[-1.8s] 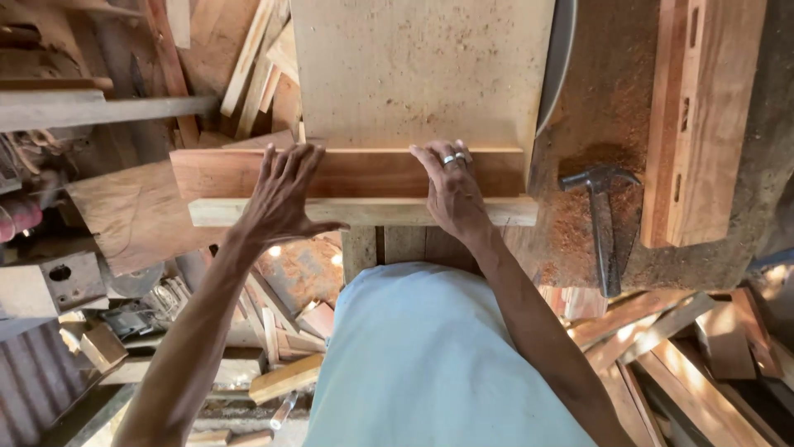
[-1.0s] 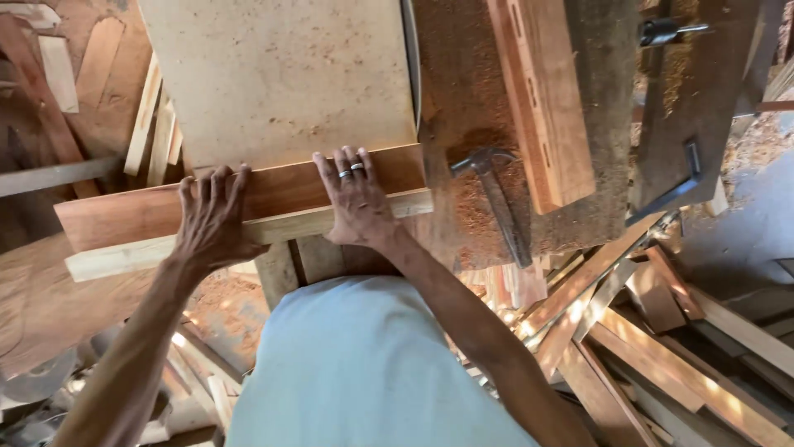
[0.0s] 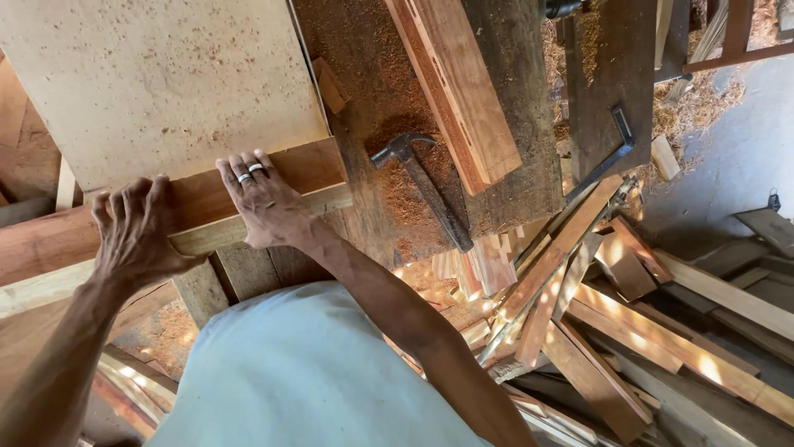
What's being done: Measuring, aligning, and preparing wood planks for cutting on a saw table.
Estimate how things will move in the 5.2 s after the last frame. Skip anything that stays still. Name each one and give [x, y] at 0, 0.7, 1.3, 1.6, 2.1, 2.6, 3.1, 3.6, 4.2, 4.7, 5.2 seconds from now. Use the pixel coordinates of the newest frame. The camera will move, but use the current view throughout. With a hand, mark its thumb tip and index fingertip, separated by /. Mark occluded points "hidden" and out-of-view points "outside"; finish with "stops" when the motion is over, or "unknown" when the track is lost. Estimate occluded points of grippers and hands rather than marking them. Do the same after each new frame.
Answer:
plywood saw sled with pale fence: [174, 89] [163, 86] [159, 78] [153, 70] [150, 65] [143, 58] [128, 41] [134, 47] [133, 54] [135, 52] [120, 37]
left hand: [207, 264]/[161, 178] [205, 265]/[163, 177] [204, 252]/[158, 168] [205, 260]/[162, 173] [206, 255]/[160, 170] [207, 257]/[159, 170] [201, 259]/[152, 175] [68, 175]/[47, 175] [55, 167]/[43, 192] [62, 167]/[55, 208] [117, 186]/[85, 206]
right hand: [253, 235]/[225, 159] [248, 242]/[226, 159] [251, 191]/[227, 163] [245, 241]/[224, 155] [251, 234]/[222, 154] [246, 235]/[220, 151] [242, 226]/[216, 148] [246, 205]/[222, 152] [240, 206]/[211, 148] [244, 210]/[212, 146] [243, 219]/[213, 150]

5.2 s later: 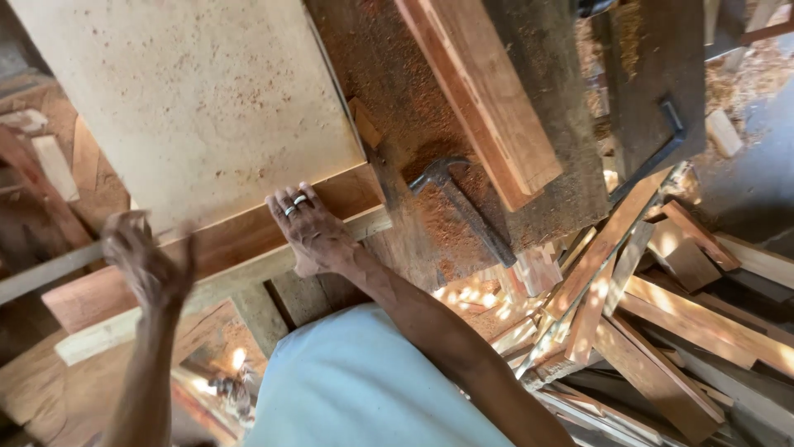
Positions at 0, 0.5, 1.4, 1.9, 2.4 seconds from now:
reddish-brown wood plank: [221, 245] [216, 242] [205, 240] [200, 238] [213, 229]
plywood saw sled with pale fence: [196, 109] [219, 120] [219, 121] [220, 121] [214, 106]
left hand: [194, 230]/[169, 248] [276, 271]/[243, 204] [272, 271]/[240, 199] stops
right hand: [300, 254]/[273, 195] [303, 237]/[277, 189] [306, 202]/[275, 182] [305, 244]/[273, 177] [300, 241]/[263, 189]

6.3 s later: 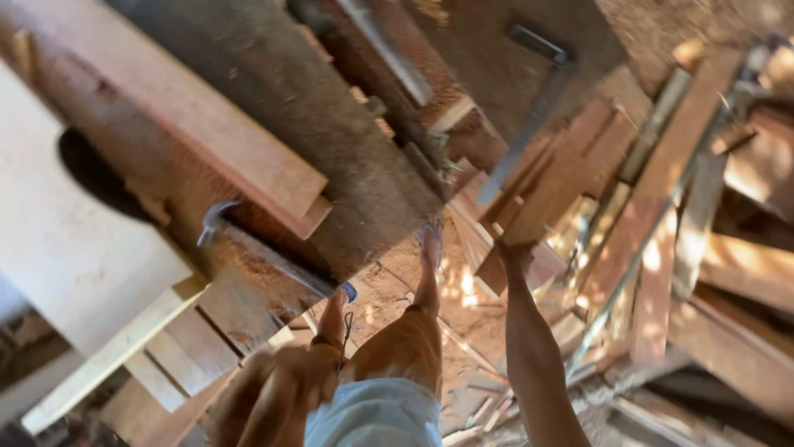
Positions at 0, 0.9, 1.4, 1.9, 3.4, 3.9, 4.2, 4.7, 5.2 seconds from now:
brown grained wood plank: [167, 93] [167, 93] [270, 108] [354, 170] [49, 330] [77, 303] [84, 301] [93, 292] [86, 292]
plywood saw sled with pale fence: [62, 248] [62, 248] [62, 248] [62, 248] [62, 248] [62, 248] [62, 248] [46, 199] [74, 207]
left hand: [289, 424]/[314, 438] [304, 364]/[318, 362] [311, 347]/[317, 338] [396, 234]/[379, 220] [96, 342]/[60, 297] [129, 311]/[108, 266] [125, 299]/[114, 268] [132, 330]/[83, 273] [22, 286]/[64, 271]
right hand: [486, 255]/[537, 256] [369, 186]/[405, 143] [380, 224]/[400, 160] [433, 289]/[461, 250] [194, 277]/[183, 246] [200, 248]/[193, 218] [208, 241]/[222, 218] [193, 293]/[142, 242] [173, 293]/[128, 246]

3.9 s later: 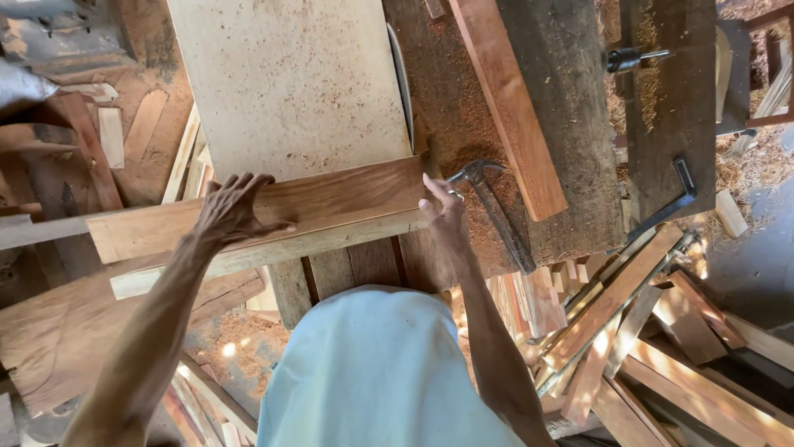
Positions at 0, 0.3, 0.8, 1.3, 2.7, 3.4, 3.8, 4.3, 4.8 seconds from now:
brown grained wood plank: [263, 209] [267, 202] [279, 187] [290, 179] [283, 198] [283, 189] [276, 198] [263, 208] [260, 213]
plywood saw sled with pale fence: [293, 89] [293, 89] [286, 97] [319, 117] [289, 104] [303, 108] [301, 106] [292, 107] [294, 103]
left hand: [290, 236]/[270, 183] [295, 223]/[275, 187] [299, 256]/[269, 180] [212, 168]/[222, 169] [295, 218]/[257, 176] [310, 250]/[297, 177] [311, 244]/[295, 172] [240, 179]/[206, 172] [220, 182]/[208, 166]
right hand: [423, 203]/[424, 176] [418, 199]/[424, 184] [344, 241]/[332, 175] [352, 234]/[340, 174] [342, 222]/[334, 171] [344, 228]/[332, 164] [342, 195]/[329, 157] [341, 225]/[327, 158] [351, 230]/[334, 164]

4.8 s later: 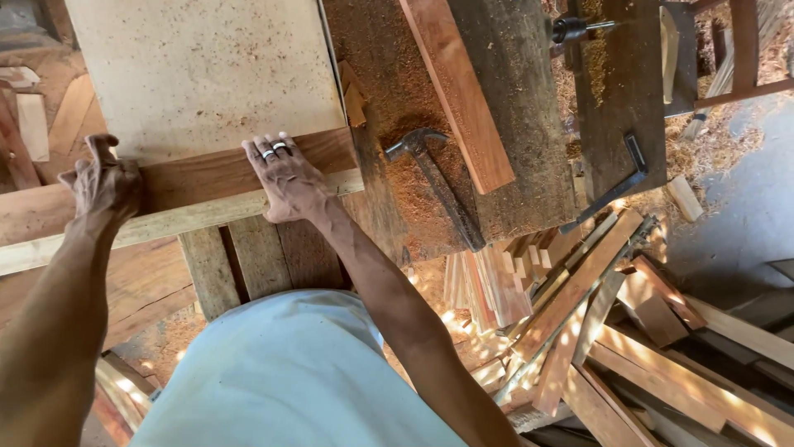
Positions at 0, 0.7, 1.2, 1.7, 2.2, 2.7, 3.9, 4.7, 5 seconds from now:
brown grained wood plank: [155, 189] [169, 187] [169, 187] [165, 185] [171, 185] [185, 201] [182, 198] [177, 185] [177, 183]
left hand: [125, 162]/[110, 144] [250, 236]/[213, 155] [232, 226]/[210, 150] [233, 226]/[211, 146] [233, 227]/[211, 148] [124, 163]/[106, 156] [253, 243]/[227, 165] [247, 231]/[230, 154] [246, 231]/[229, 151]
right hand: [276, 213]/[253, 139] [268, 203]/[246, 138] [271, 218]/[250, 140] [279, 174]/[252, 140] [282, 190]/[256, 141] [281, 226]/[258, 153] [283, 195]/[259, 156] [285, 191]/[260, 144] [287, 173]/[258, 142]

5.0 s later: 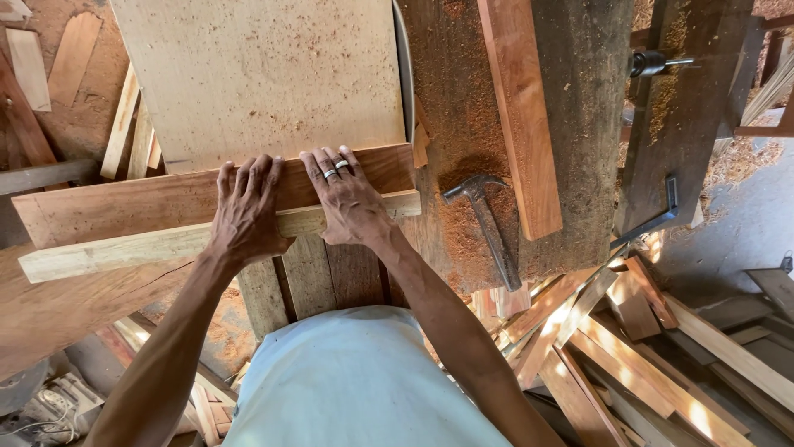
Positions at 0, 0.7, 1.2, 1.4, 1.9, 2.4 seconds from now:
brown grained wood plank: [220, 195] [219, 188] [214, 185] [213, 182] [212, 178] [205, 156]
plywood saw sled with pale fence: [267, 79] [265, 76] [263, 72] [261, 70] [261, 68] [242, 9]
left hand: [289, 245]/[276, 160] [288, 239]/[276, 153] [286, 232]/[273, 147] [287, 230]/[273, 145] [285, 227]/[271, 141] [286, 206]/[263, 116]
right hand: [333, 183]/[308, 152] [329, 185]/[307, 144] [324, 195]/[304, 133] [320, 210]/[303, 133] [320, 221]/[304, 132] [315, 194]/[300, 107]

